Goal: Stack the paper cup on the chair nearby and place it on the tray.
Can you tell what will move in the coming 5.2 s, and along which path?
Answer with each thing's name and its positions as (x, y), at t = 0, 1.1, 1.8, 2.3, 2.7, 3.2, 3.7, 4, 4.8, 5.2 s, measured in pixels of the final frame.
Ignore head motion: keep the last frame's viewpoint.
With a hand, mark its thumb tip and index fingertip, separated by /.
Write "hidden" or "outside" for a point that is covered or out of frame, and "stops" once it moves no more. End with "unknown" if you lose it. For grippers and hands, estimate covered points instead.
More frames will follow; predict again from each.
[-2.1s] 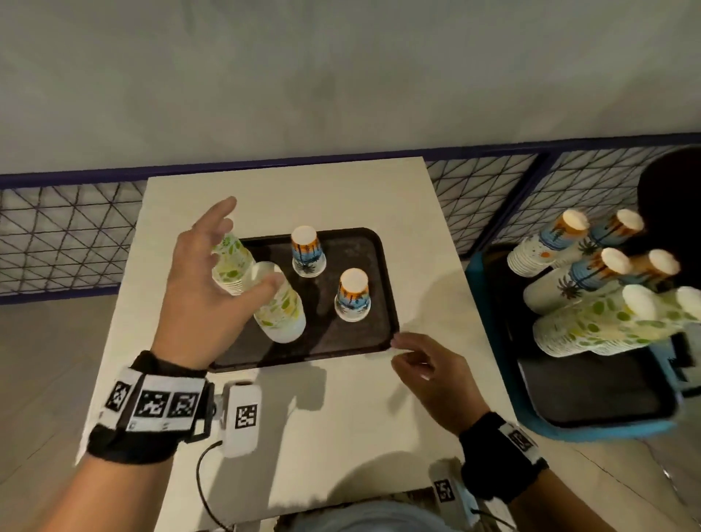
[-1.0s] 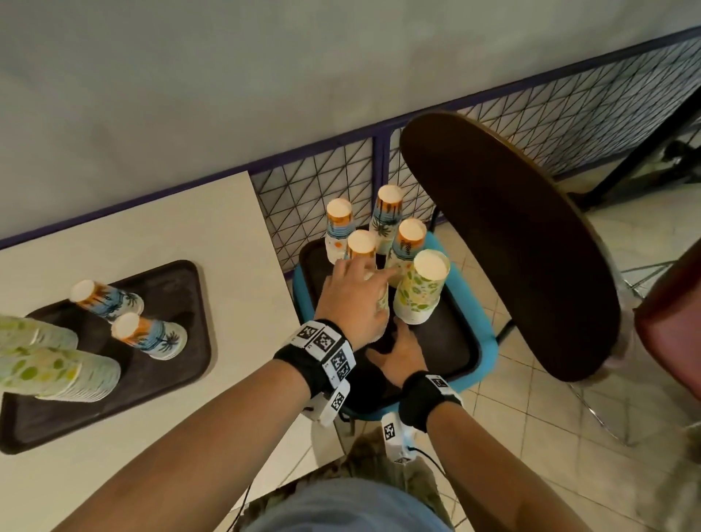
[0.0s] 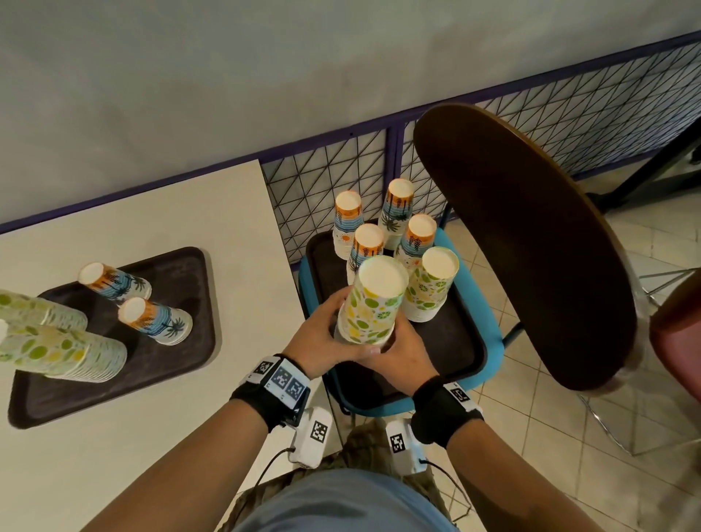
green citrus-print cup stack: (371, 302) (340, 286) (315, 295) (94, 346) outside outside (14, 283) (6, 282) outside outside
green citrus-print cup stack: (430, 283) (427, 283) (425, 298) (269, 297) (60, 273) outside (55, 326) (57, 324) (9, 356) (9, 356)
left hand: (376, 351)/(362, 291) (369, 326)/(359, 286) (342, 332)/(333, 291) (116, 374)/(96, 336) outside outside outside outside (98, 300)/(71, 255) (363, 247)/(362, 199)
right hand: (351, 353)/(370, 307) (403, 301)/(438, 272) (396, 326)/(424, 285) (232, 349)/(243, 301) outside outside outside/(7, 312) outside/(16, 315) (277, 310)/(280, 305) (371, 289)/(389, 270)

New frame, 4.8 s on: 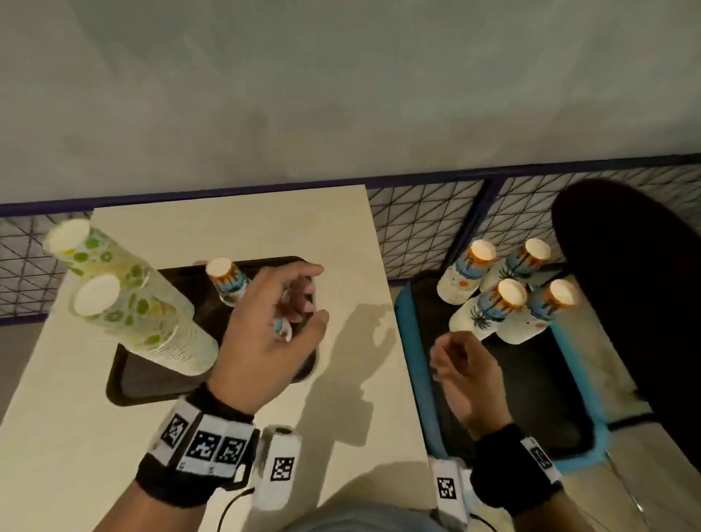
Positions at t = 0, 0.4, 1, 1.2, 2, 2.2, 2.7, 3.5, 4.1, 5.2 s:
orange and blue palm-print cup stack: (489, 309) (489, 309) (478, 310) (480, 306) (457, 304) (457, 304) (460, 308) (303, 291) (194, 216) (218, 261)
orange and blue sunset-print cup stack: (537, 313) (537, 313) (537, 313) (537, 313) (537, 313) (525, 313) (519, 308) (446, 308) (285, 268) (270, 301)
left hand: (322, 316)/(322, 271) (532, 308)/(539, 260) (503, 308)/(508, 275) (505, 315)/(504, 259) (486, 336)/(482, 302) (489, 334)/(481, 298) (489, 339)/(479, 302) (360, 314)/(323, 283) (233, 229)/(187, 224) (235, 261)/(200, 241)
right hand: (432, 351)/(435, 347) (493, 343)/(509, 327) (464, 333)/(480, 302) (466, 334)/(481, 300) (523, 349)/(535, 342) (530, 332)/(559, 315) (507, 322)/(531, 296) (430, 345)/(427, 315) (267, 306)/(278, 264) (267, 332)/(271, 291)

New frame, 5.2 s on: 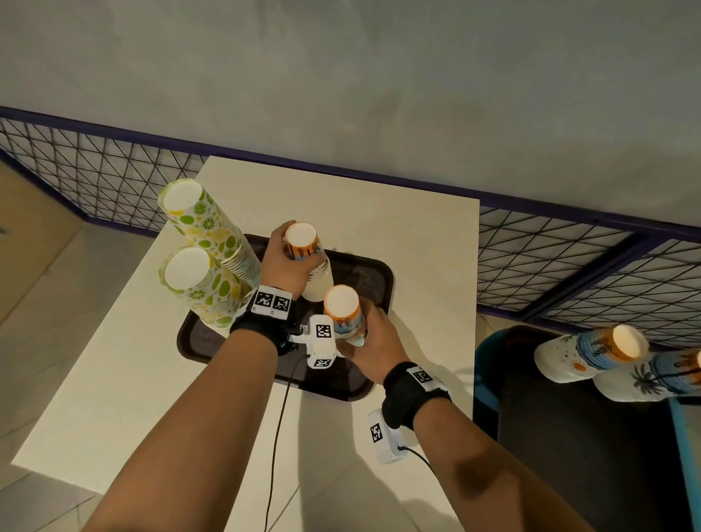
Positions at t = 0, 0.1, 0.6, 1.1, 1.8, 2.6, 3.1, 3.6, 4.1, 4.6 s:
orange and blue sunset-print cup stack: (589, 353) (589, 353) (589, 353) (589, 353) (580, 365) (596, 377) (588, 377) (554, 374) (414, 339) (330, 259)
orange and blue palm-print cup stack: (654, 376) (654, 376) (654, 376) (654, 376) (654, 376) (654, 376) (657, 371) (644, 372) (595, 327) (434, 182)
left hand: (323, 258)/(294, 226) (320, 253)/(287, 219) (423, 264)/(384, 191) (653, 404)/(676, 338) (623, 368)/(619, 332) (628, 422)/(610, 377) (617, 421)/(611, 379) (583, 416)/(574, 374) (470, 383)/(459, 340) (369, 297)/(329, 255)
right hand: (333, 344)/(349, 299) (333, 343)/(348, 298) (432, 366)/(441, 341) (578, 421)/(597, 404) (550, 401)/(590, 374) (606, 435)/(620, 405) (628, 371)/(669, 360) (612, 385)/(659, 363) (558, 346)/(585, 316) (400, 219)/(421, 184)

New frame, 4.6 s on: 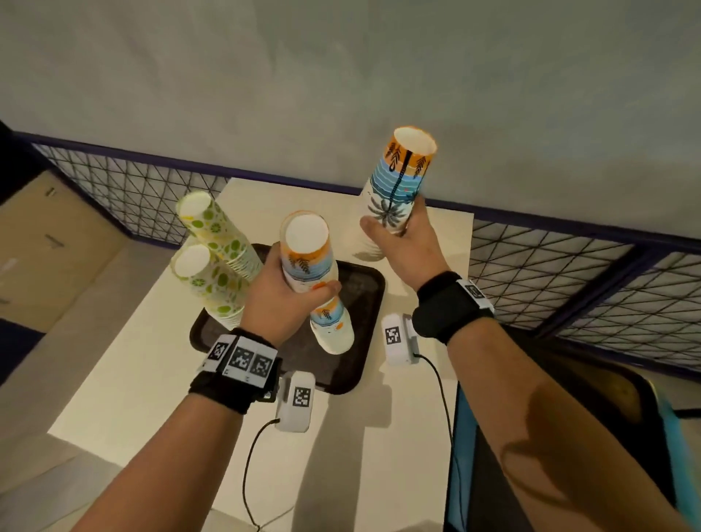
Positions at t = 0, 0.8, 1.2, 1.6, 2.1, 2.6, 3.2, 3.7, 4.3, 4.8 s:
green citrus-print cup stack: (209, 223) (209, 223) (209, 223) (209, 223) (209, 223) (209, 223) (209, 223) (209, 223) (209, 223) (239, 218)
green citrus-print cup stack: (203, 273) (203, 273) (203, 273) (203, 273) (203, 273) (203, 273) (203, 273) (203, 273) (203, 273) (217, 276)
orange and blue palm-print cup stack: (303, 259) (303, 259) (303, 259) (299, 277) (304, 272) (300, 279) (293, 298) (285, 300) (281, 293) (281, 293)
orange and blue sunset-print cup stack: (330, 320) (330, 320) (330, 320) (330, 320) (330, 320) (321, 328) (338, 309) stops
orange and blue sunset-print cup stack: (308, 255) (310, 290) (310, 290) (310, 290) (310, 290) (307, 292) (327, 271) (323, 272) (319, 267) (319, 267)
orange and blue palm-print cup stack: (393, 189) (322, 190) (293, 207) (291, 236) (298, 237) (297, 243) (290, 262) (286, 265) (284, 256) (284, 256)
green citrus-print cup stack: (243, 261) (243, 261) hidden hidden hidden hidden hidden hidden hidden (205, 270)
green citrus-print cup stack: (230, 307) (230, 307) (230, 307) (230, 307) (230, 307) (230, 307) (230, 307) (230, 307) (230, 307) (241, 324)
short palm-print cup stack: (310, 284) (310, 284) (310, 284) (308, 295) (308, 293) (303, 296) (291, 315) (270, 320) (240, 344) hidden
short beach-print cup stack: (337, 341) (337, 341) (337, 341) (337, 341) (337, 341) (334, 344) (348, 326) (345, 326) stops
left hand: (337, 286)/(308, 252) (278, 275)/(258, 239) (234, 214)/(228, 167) (296, 229)/(286, 207) (299, 237)/(305, 197) (295, 233)/(302, 199) (285, 248)/(299, 216) (286, 263)/(303, 211) (186, 215)/(187, 173) (190, 247)/(205, 178)
right hand: (363, 220)/(386, 191) (298, 218)/(321, 187) (279, 242)/(296, 197) (304, 241)/(317, 206) (306, 250)/(306, 216) (300, 299)/(295, 255) (320, 282)/(315, 239) (310, 285)/(313, 233) (276, 280)/(278, 231) (171, 295)/(204, 237)

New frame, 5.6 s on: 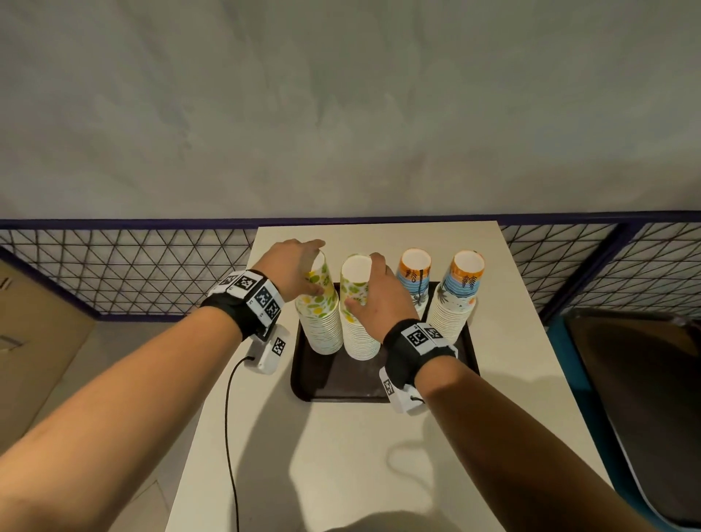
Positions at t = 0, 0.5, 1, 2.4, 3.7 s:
green citrus-print cup stack: (357, 284) (356, 280) (362, 292) (354, 261) (354, 261)
orange and blue palm-print cup stack: (419, 310) (411, 315) (403, 320) (411, 331) (412, 330)
orange and blue palm-print cup stack: (413, 277) (413, 277) (406, 284) (419, 293) (418, 291)
green citrus-print cup stack: (360, 335) (359, 332) (362, 334) (377, 341) (377, 341)
short palm-print cup stack: hidden hidden (400, 339) (410, 351) (410, 349)
left hand: (323, 290)/(319, 239) (324, 303)/(322, 243) (364, 300)/(382, 243) (422, 305)/(439, 254) (425, 295)/(435, 250)
right hand: (349, 301)/(371, 257) (343, 296)/(372, 242) (398, 297)/(392, 253) (446, 295)/(440, 248) (451, 299)/(449, 265)

